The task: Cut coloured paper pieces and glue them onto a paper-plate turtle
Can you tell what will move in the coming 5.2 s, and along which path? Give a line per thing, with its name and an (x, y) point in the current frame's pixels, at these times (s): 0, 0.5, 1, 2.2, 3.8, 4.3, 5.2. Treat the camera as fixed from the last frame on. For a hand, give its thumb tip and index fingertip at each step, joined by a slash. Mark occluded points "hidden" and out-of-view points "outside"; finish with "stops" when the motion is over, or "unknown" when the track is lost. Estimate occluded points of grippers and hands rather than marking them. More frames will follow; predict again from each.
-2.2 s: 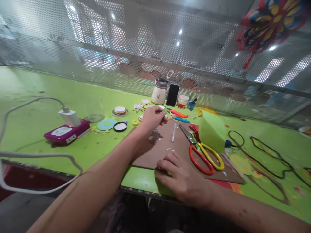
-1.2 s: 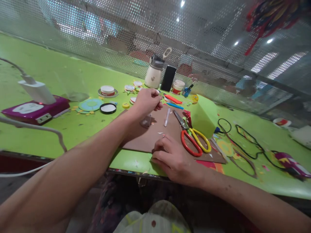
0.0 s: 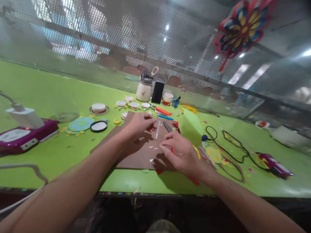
small green paper turtle head: hidden (158, 127) (163, 123) (153, 131) (152, 136) stops
blue and black marker pen: (178, 100) (178, 100) (178, 100) (178, 100) (178, 100) (178, 96) (175, 121)
left hand: (156, 122)/(155, 124) (165, 123)/(164, 126) (166, 132)/(162, 132) (156, 133)/(151, 128) unknown
right hand: (163, 148)/(159, 149) (161, 118)/(163, 121) (165, 117)/(166, 120) (159, 128)/(156, 130) (179, 97)/(180, 96) (178, 93)/(179, 93) (177, 118)/(176, 119)

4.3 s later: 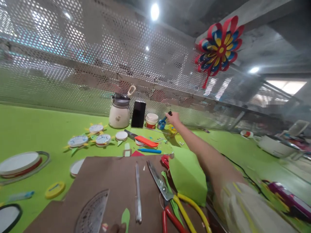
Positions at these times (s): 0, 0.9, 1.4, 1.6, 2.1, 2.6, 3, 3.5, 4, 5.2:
blue and black marker pen: (166, 118) outside (153, 214) (158, 211) (153, 214) (151, 217) (150, 218) (148, 221) stops
right hand: (165, 114)/(166, 113) (172, 199)/(170, 196) (163, 206)/(160, 203) (163, 210)/(161, 203) (157, 214)/(156, 209) (155, 220)/(153, 212) (156, 220)/(153, 211) (153, 223)/(150, 217) stops

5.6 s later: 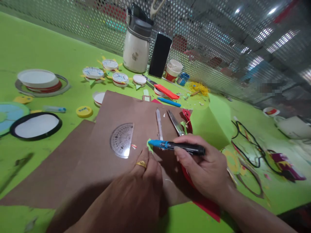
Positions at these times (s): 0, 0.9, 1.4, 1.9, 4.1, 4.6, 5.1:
blue and black marker pen: (176, 146) (182, 148) (179, 148) stops

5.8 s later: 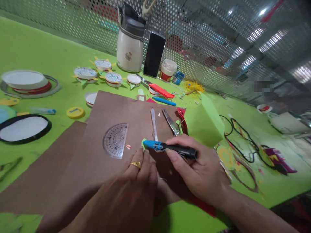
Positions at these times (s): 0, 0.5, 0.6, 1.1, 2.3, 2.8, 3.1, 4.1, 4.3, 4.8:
left hand: (154, 187)/(159, 161) (152, 187)/(158, 164) (153, 187)/(159, 163) (153, 187)/(157, 162) (155, 188)/(159, 167) (154, 188)/(158, 167) (154, 189)/(158, 170) (154, 188)/(157, 168) stops

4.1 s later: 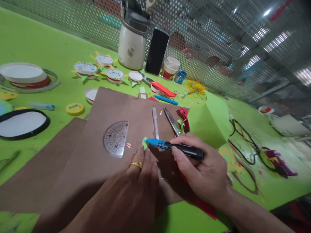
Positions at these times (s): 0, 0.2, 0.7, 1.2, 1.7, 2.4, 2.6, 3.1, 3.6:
blue and black marker pen: (174, 148) (174, 148) (176, 147) (174, 149) (174, 149) (174, 148) (175, 149) (221, 137) (260, 124)
left hand: (154, 188)/(158, 167) (155, 189)/(159, 168) (154, 188)/(157, 167) (156, 188)/(158, 167) (155, 186)/(157, 167) (155, 189)/(157, 168) (156, 190)/(159, 168) (149, 180)/(153, 164) (151, 193)/(152, 178)
right hand: (174, 152)/(171, 147) (172, 152)/(169, 147) (175, 151)/(173, 146) (173, 154)/(170, 148) (173, 153)/(170, 147) (173, 153)/(170, 147) (173, 153)/(171, 148) (225, 142)/(223, 130) (263, 125)/(259, 118)

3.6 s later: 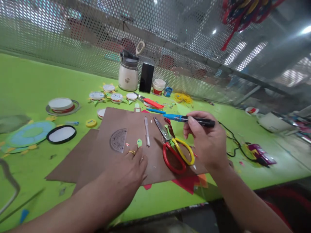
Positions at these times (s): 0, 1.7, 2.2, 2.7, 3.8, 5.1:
blue and black marker pen: (189, 120) hidden (172, 84) (199, 92) (157, 146) (157, 146)

